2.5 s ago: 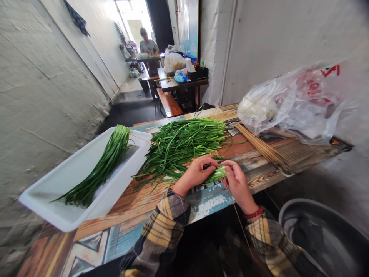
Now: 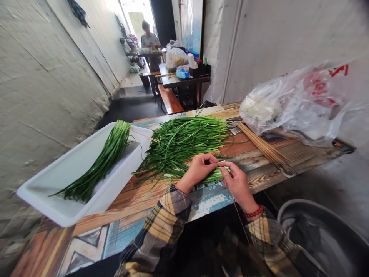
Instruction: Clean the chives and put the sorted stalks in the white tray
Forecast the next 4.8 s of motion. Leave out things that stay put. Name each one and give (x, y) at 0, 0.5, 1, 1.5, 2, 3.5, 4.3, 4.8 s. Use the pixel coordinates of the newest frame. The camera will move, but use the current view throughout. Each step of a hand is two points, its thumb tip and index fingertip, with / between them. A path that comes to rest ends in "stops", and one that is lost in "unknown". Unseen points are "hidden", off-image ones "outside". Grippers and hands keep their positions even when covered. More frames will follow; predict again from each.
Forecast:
left hand: (218, 165)/(219, 166) (217, 165)/(218, 166) (216, 165)/(218, 167) (217, 165)/(218, 167) (217, 164)/(218, 167) (197, 154)/(200, 155) (216, 159)/(217, 161) (217, 161)/(218, 165)

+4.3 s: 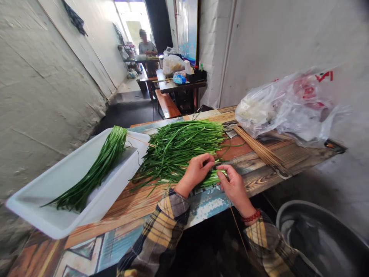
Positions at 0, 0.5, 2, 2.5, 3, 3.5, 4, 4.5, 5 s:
left hand: (213, 163)/(214, 165) (214, 165)/(216, 169) (215, 166)/(217, 169) (215, 167)/(218, 170) (204, 159)/(209, 159) (200, 160)/(202, 160) (200, 162)/(206, 160) (212, 164)/(214, 167) (213, 165)/(216, 167)
right hand: (218, 172)/(218, 170) (220, 172)/(218, 169) (220, 171)/(221, 162) (220, 171)/(221, 167) stops

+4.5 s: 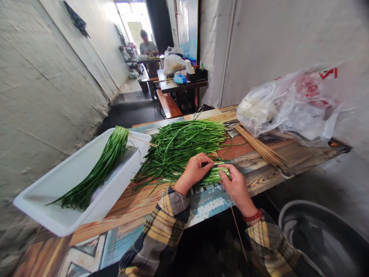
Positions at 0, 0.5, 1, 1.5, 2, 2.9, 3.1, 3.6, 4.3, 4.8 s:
left hand: (212, 164)/(215, 166) (213, 164)/(217, 166) (214, 165)/(218, 166) (214, 165)/(218, 167) (215, 165)/(219, 168) (216, 168)/(220, 170) (212, 162)/(217, 161) (201, 158)/(204, 158) (211, 164)/(215, 163) (214, 164)/(217, 166)

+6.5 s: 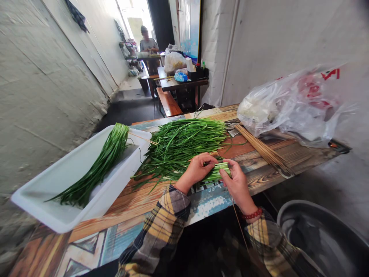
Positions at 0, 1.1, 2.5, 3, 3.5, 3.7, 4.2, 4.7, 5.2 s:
small bunch of chives on a bamboo skewer: (214, 173) (216, 172) (190, 149) (192, 149) stops
left hand: (215, 164)/(219, 166) (218, 164)/(220, 159) (194, 143)/(194, 143) (198, 143)/(196, 145) (196, 142)/(194, 143) (192, 141)/(192, 144) (195, 142)/(193, 149) (189, 142)/(189, 142) (190, 142)/(191, 145)
right hand: (221, 169)/(223, 163) (220, 169)/(221, 163) (202, 144)/(199, 145) (202, 144)/(201, 148) stops

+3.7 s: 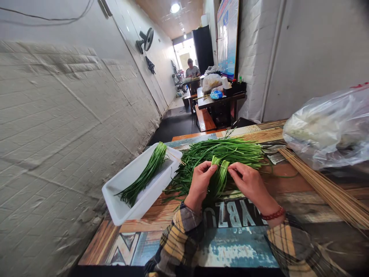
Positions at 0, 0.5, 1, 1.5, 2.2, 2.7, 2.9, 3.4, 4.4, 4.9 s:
left hand: (218, 166)/(218, 168) (221, 168)/(219, 174) (216, 166)/(216, 165) (216, 166)/(217, 169) (225, 170)/(225, 171) (225, 171)/(224, 170) (227, 172)/(224, 172) (217, 166)/(218, 168) (227, 171)/(225, 171) (221, 168)/(221, 167)

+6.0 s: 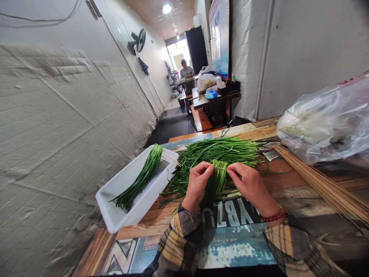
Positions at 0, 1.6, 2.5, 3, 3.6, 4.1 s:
small bunch of chives on a bamboo skewer: (218, 178) (229, 175) (230, 208) (225, 217) (241, 219) (235, 213)
left hand: (215, 167)/(216, 171) (194, 182)/(203, 172) (167, 188)/(175, 177) (216, 181)/(221, 180) (244, 188)/(245, 190) (239, 188)/(237, 188)
right hand: (229, 170)/(228, 174) (288, 162)/(280, 164) (274, 201)/(268, 201) (256, 205)/(252, 205) (257, 204)/(252, 206) (249, 193)/(244, 191)

